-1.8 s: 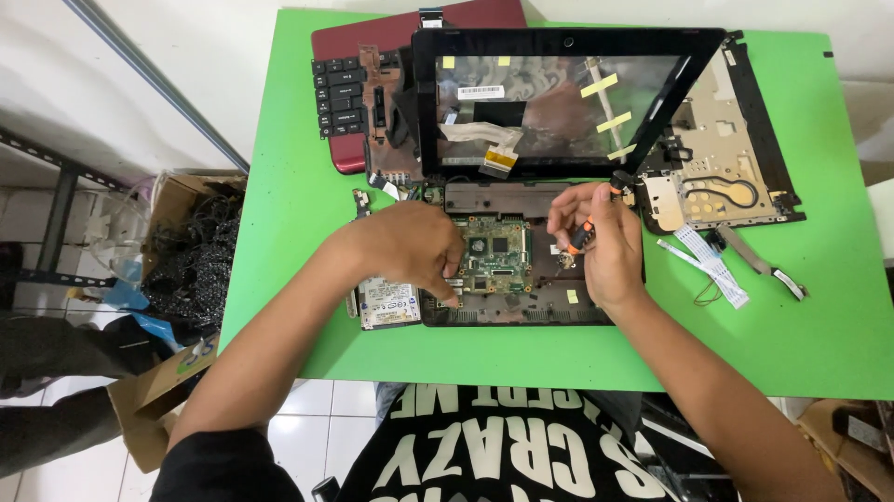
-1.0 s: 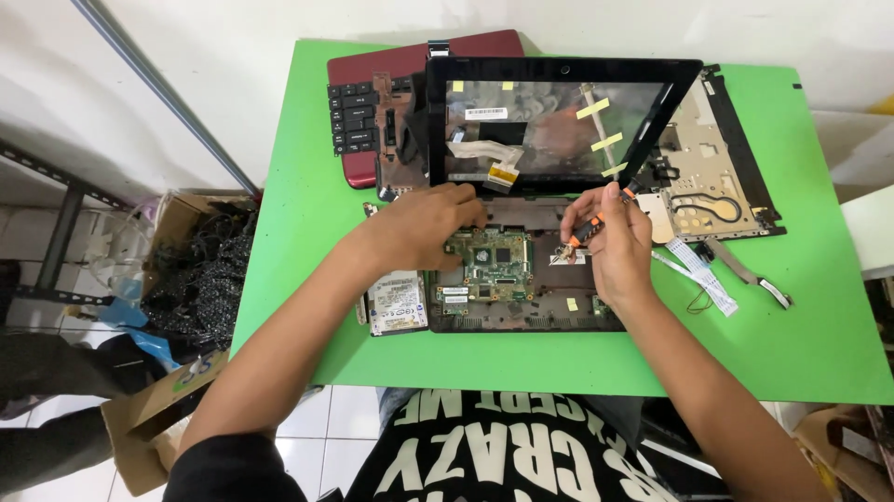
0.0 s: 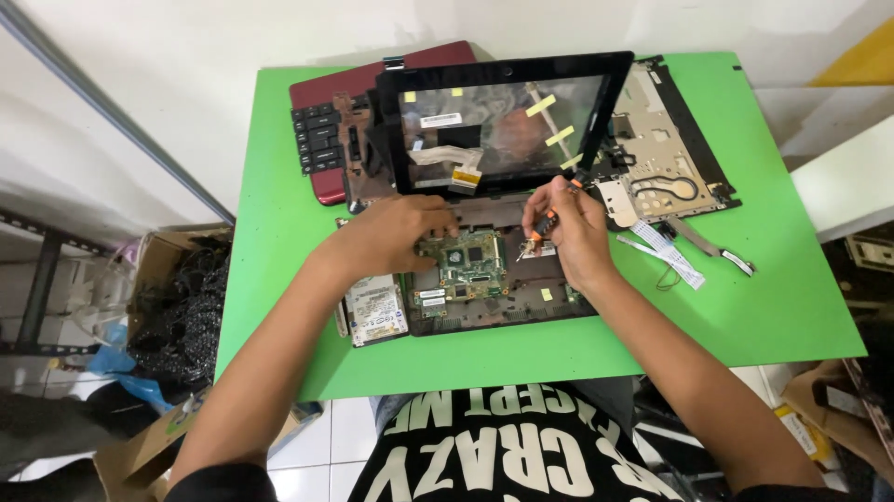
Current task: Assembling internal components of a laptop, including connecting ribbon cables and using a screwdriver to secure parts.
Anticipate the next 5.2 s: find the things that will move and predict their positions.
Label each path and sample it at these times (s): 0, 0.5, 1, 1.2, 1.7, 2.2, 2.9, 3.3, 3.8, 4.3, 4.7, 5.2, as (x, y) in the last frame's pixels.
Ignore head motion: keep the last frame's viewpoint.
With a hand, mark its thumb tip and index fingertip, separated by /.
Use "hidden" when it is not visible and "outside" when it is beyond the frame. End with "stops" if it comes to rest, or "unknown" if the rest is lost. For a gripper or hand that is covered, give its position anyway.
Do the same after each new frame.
orange and black screwdriver: (549, 218) (548, 214) (548, 196) (556, 192) (448, 246) (438, 271) (432, 277) (424, 289) (415, 291) (421, 278) (420, 275) (431, 278)
left hand: (428, 264)/(444, 239) (439, 270)/(446, 238) (439, 250)/(450, 226) (438, 259)/(436, 229) (431, 263)/(440, 228) (432, 263)/(429, 234) (432, 262)/(425, 235) (434, 231)/(434, 233) (409, 287)/(441, 282) (433, 298)/(422, 270) (440, 300)/(422, 266) (427, 286)/(445, 256)
right hand: (560, 179)/(532, 199) (549, 193)/(526, 214) (531, 211)/(527, 205) (551, 195)/(541, 197) (432, 275)/(429, 252) (422, 297)/(416, 270) (417, 300)/(410, 276) (414, 305)/(411, 285) (408, 316)/(431, 305) (403, 303)/(415, 297) (414, 301)/(422, 291) (417, 306)/(425, 284)

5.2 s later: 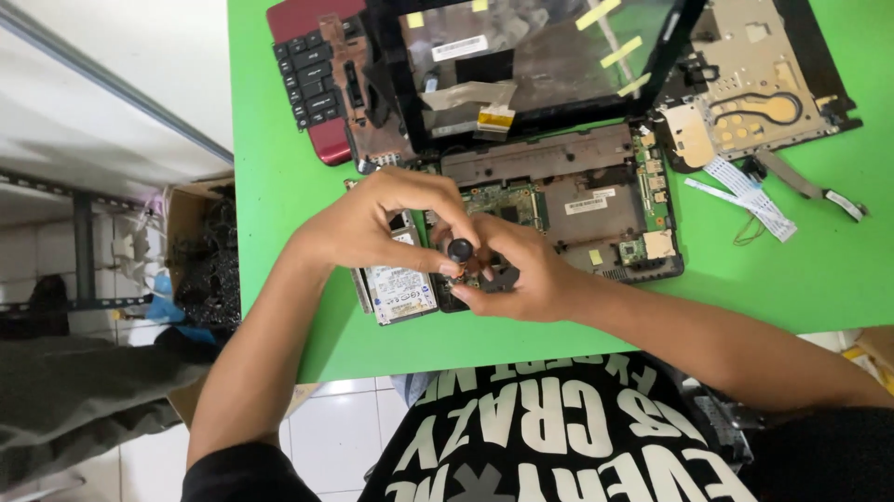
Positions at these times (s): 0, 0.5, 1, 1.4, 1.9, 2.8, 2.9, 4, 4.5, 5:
orange and black screwdriver: (460, 259) (459, 250) (458, 243) (460, 250) (454, 244) (459, 246) (459, 251) (456, 240) stops
left hand: (456, 273)/(476, 239) (459, 276)/(478, 237) (462, 261)/(468, 224) (459, 265)/(488, 245) (461, 262)/(476, 230) (464, 271)/(489, 239) (462, 261)/(497, 240) (468, 260)/(477, 234) (465, 253)/(482, 236) (468, 260)/(483, 236)
right hand: (445, 289)/(453, 261) (458, 271)/(464, 259) (449, 277)/(456, 257) (458, 266)/(445, 248) (456, 264)/(446, 254) (464, 264)/(448, 250) (466, 267)/(457, 268) (455, 266)/(466, 257) stops

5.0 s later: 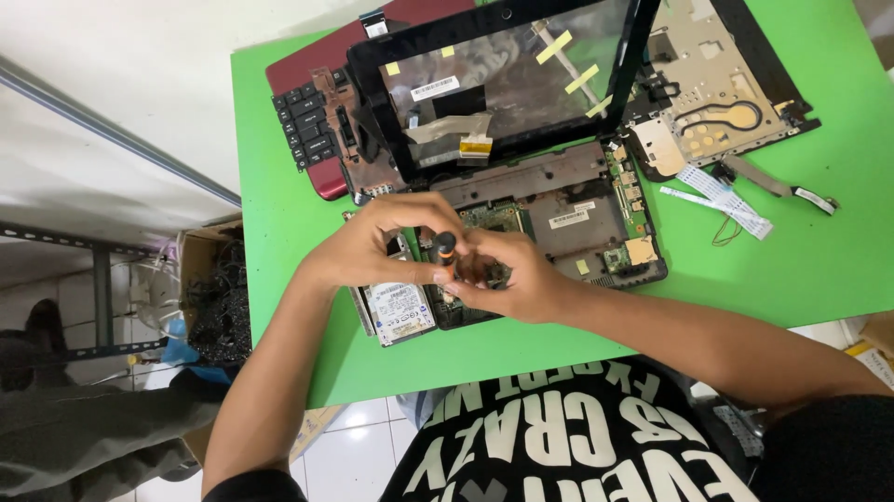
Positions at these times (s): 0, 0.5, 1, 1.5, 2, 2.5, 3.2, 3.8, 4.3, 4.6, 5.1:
orange and black screwdriver: (447, 259) (454, 268) (446, 264) (446, 265) (455, 278) (454, 289) (453, 272) (451, 272) (444, 264) (453, 264) (488, 223)
left hand: (456, 278)/(466, 255) (455, 281)/(465, 254) (447, 268)/(463, 241) (452, 294)/(459, 258) (453, 300)/(454, 273) (430, 298)/(463, 280) (453, 290)/(454, 266) (439, 279)/(459, 268) (444, 274)/(459, 241) (454, 275)/(465, 247) (448, 205)/(461, 194)
right hand: (445, 285)/(453, 269) (445, 291)/(448, 270) (455, 281)/(457, 276) (447, 291)/(461, 281) (448, 303)/(461, 289) (466, 275)/(468, 279) (447, 302)/(464, 286) (455, 297)/(446, 282) (451, 291)/(443, 285) (448, 292)/(452, 281) (475, 243)/(465, 225)

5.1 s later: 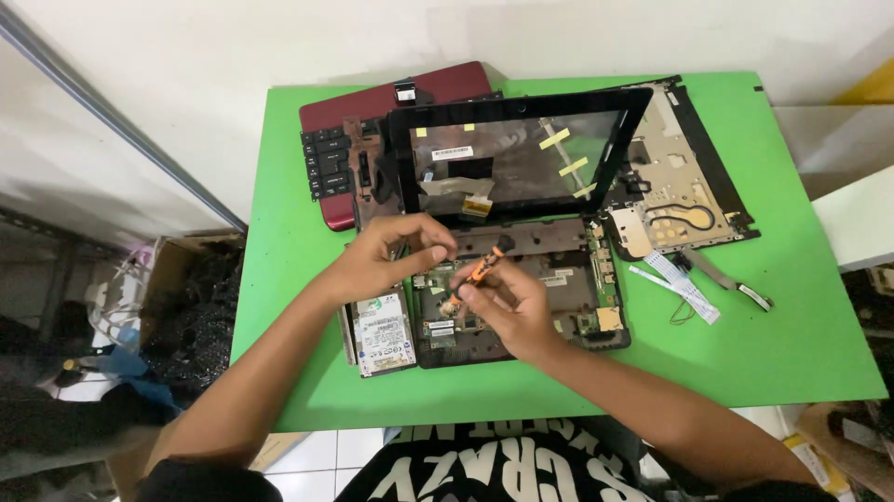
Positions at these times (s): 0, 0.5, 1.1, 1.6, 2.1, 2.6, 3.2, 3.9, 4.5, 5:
orange and black screwdriver: (476, 275) (513, 247) (518, 243) (499, 252) (494, 256) (499, 253) (499, 253) (501, 256) (533, 231) (550, 213)
left hand: (446, 254)/(458, 246) (457, 281)/(461, 268) (453, 270)/(461, 265) (453, 271)/(461, 266) (468, 284)/(469, 278) (462, 273)/(468, 269) (463, 270)/(468, 267) (464, 270)/(466, 265) (459, 261)/(466, 241) (426, 270)/(427, 256)
right hand: (463, 290)/(456, 274) (504, 255)/(495, 245) (506, 250)/(500, 244) (486, 264)/(483, 255) (479, 270)/(475, 259) (486, 264)/(479, 256) (489, 260)/(484, 252) (486, 266)/(484, 258) (518, 239)/(513, 232) (555, 207)/(544, 206)

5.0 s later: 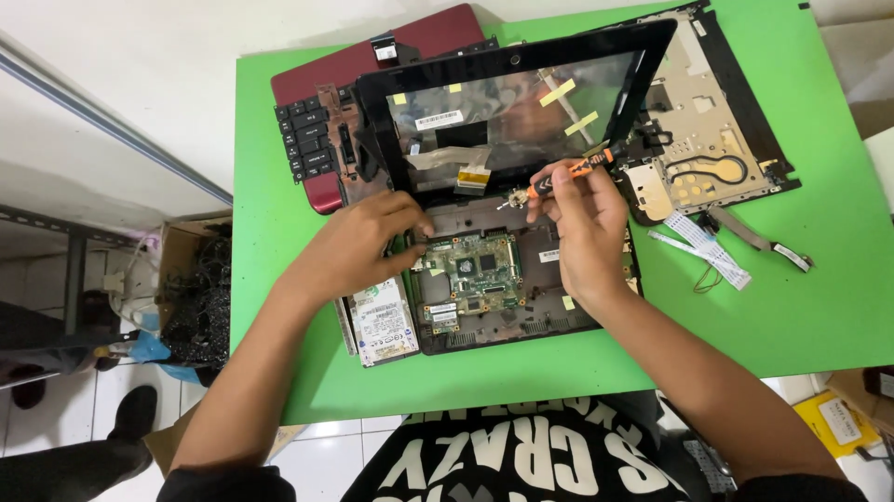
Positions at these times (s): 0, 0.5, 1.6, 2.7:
left hand: (422, 252)/(421, 237) (442, 280)/(446, 234) (432, 262)/(442, 200) (428, 276)/(436, 197)
right hand: (561, 172)/(549, 171) (553, 177)/(540, 179) (548, 180)/(534, 185) (546, 183)/(533, 189)

